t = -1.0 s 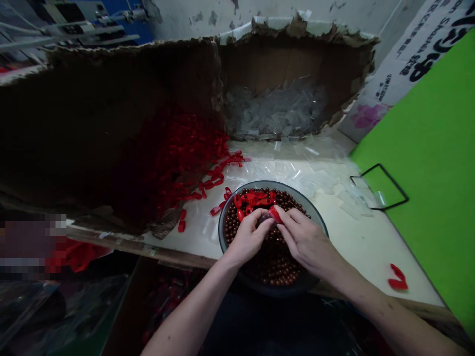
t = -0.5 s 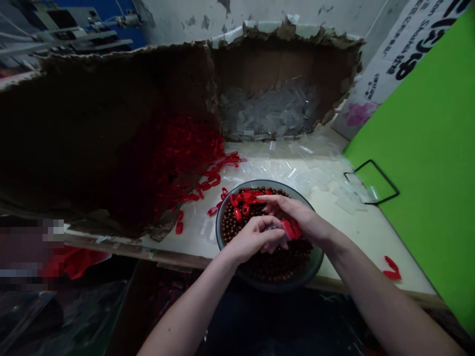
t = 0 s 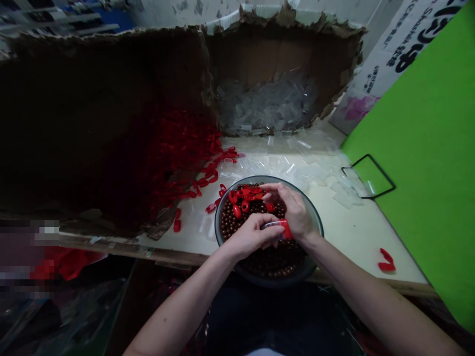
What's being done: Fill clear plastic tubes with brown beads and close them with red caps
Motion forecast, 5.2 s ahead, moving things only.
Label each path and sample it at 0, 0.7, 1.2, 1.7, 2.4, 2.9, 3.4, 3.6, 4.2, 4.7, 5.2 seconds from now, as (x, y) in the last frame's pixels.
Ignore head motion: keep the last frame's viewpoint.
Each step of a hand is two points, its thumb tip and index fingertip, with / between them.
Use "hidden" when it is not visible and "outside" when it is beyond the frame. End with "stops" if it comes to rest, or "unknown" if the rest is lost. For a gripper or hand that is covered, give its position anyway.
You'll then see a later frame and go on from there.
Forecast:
clear plastic tube: (274, 228) (298, 273) (153, 295) hidden hidden hidden hidden hidden hidden hidden hidden
red plastic cap: (286, 229) (321, 280) (158, 284) hidden hidden hidden hidden hidden hidden hidden hidden
clear plastic tube: hidden hidden hidden (318, 218) (293, 224) (267, 230) (285, 229) (289, 229) (294, 242) (283, 243) (275, 230)
left hand: (288, 227)/(283, 235) (321, 280)/(313, 283) (169, 283)/(165, 287) (163, 259)/(150, 253) (254, 228)/(252, 209) (246, 232)/(254, 210) (286, 244)/(287, 221) (293, 247)/(290, 225) (299, 266)/(296, 240) (288, 265)/(285, 241) (280, 250)/(276, 229)
right hand: (280, 184)/(262, 188) (305, 209)/(278, 210) (318, 222)/(316, 211) (310, 225)/(311, 212) (296, 222)/(290, 225) (273, 235)/(268, 229) (289, 240)/(287, 224) (298, 241)/(291, 216) (328, 243)/(317, 215) (304, 249)/(302, 239) (319, 230)/(316, 223)

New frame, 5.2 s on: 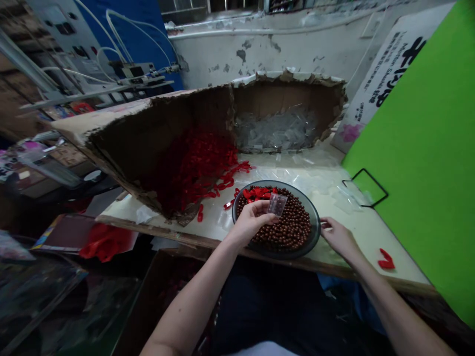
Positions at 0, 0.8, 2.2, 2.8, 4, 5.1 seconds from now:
clear plastic tube: (277, 205) (269, 194) (270, 202) (270, 204) (273, 210) hidden
red plastic cap: hidden hidden (276, 190) (276, 195) (283, 209) hidden
left hand: (279, 216)/(278, 206) (269, 196)/(267, 196) (275, 202)/(277, 202) (275, 204)/(278, 204) (281, 206)/(278, 210) unknown
right hand: (318, 225)/(316, 221) (320, 221)/(319, 215) (276, 197)/(278, 196) (276, 200)/(279, 201) (282, 176)/(267, 189) (315, 232)/(314, 225)

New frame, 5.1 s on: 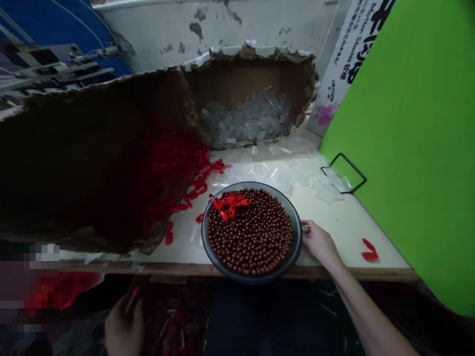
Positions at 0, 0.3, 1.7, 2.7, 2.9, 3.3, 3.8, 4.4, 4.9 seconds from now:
clear plastic tube: hidden hidden (252, 217) (240, 218) (231, 218) (249, 220) (253, 223) (252, 228) (248, 234)
red plastic cap: hidden hidden hidden hidden (256, 197) (264, 208) (269, 206) (261, 218) (256, 224)
right hand: (299, 233)/(298, 225) (303, 214)/(302, 205) (257, 227)/(251, 206) (249, 213)/(245, 210) (254, 213)/(255, 209) (267, 220)/(266, 213) (267, 220)/(262, 211) (261, 234)/(259, 229) (259, 235)/(256, 230)

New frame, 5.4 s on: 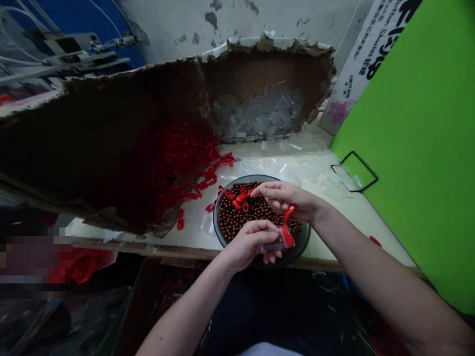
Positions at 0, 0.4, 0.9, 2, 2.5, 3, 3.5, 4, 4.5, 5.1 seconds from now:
clear plastic tube: (274, 240) (281, 240) (276, 237) (220, 222) (158, 262) hidden hidden hidden hidden hidden
red plastic cap: (287, 233) (293, 232) (289, 229) (225, 206) (163, 249) hidden hidden hidden hidden hidden
clear plastic tube: hidden hidden hidden hidden hidden (289, 199) (275, 214) (270, 214) stops
left hand: (280, 233)/(280, 237) (287, 227)/(283, 236) (282, 226)/(277, 235) (208, 203)/(228, 213) (176, 246)/(174, 247) unknown
right hand: (259, 191)/(252, 196) (265, 195)/(252, 203) (286, 180)/(260, 189) (292, 198)/(285, 191) (311, 183)/(301, 183) (288, 205)/(283, 199) (274, 220)/(268, 211) (266, 212)/(264, 216) (267, 216)/(263, 210) (276, 216)/(271, 221)

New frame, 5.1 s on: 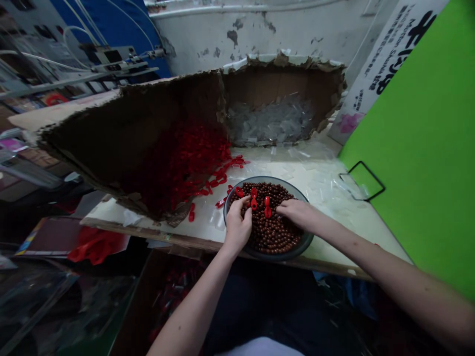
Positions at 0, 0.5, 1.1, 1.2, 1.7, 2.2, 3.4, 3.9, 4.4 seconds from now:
clear plastic tube: (276, 210) (278, 210) (279, 203) (279, 204) (281, 206) (269, 195) (274, 204) (278, 205) (271, 205)
red plastic cap: (267, 207) (267, 207) hidden hidden hidden hidden (286, 194) (289, 188) (294, 198)
left hand: (250, 208)/(251, 197) (258, 208)/(260, 197) (281, 212)/(280, 197) (283, 215)/(281, 197) (284, 219)/(283, 197) (276, 210)/(272, 190) (273, 204)/(274, 200) (278, 207)/(280, 203) (275, 205)/(276, 199)
right hand: (282, 215)/(277, 219) (282, 208)/(278, 203) (291, 202)/(281, 190) (289, 204)/(279, 194) (294, 197)/(285, 188) (282, 199)/(276, 197) (298, 202)/(286, 191) (296, 198)/(293, 187) (296, 201)/(291, 189)

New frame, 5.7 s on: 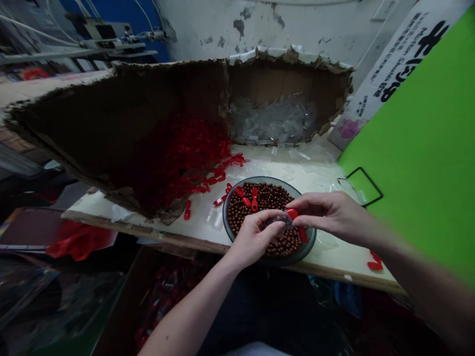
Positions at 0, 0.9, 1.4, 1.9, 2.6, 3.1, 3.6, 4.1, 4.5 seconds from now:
clear plastic tube: (282, 222) (275, 217) (296, 230) (291, 236) hidden hidden hidden hidden hidden
red plastic cap: (293, 216) (280, 204) (305, 221) (306, 233) hidden hidden hidden hidden hidden
clear plastic tube: hidden hidden hidden hidden hidden hidden (292, 207) (270, 219) (280, 215)
left hand: (285, 222)/(290, 215) (277, 210)/(276, 210) (299, 226)/(297, 228) (305, 233)/(297, 245) unknown
right hand: (293, 222)/(285, 214) (307, 206)/(297, 192) (299, 178)/(273, 182) (293, 193)/(262, 199) (316, 244)/(316, 237) (322, 236)/(320, 231) (299, 208)/(291, 205) (272, 221)/(266, 220) (284, 217)/(279, 210)

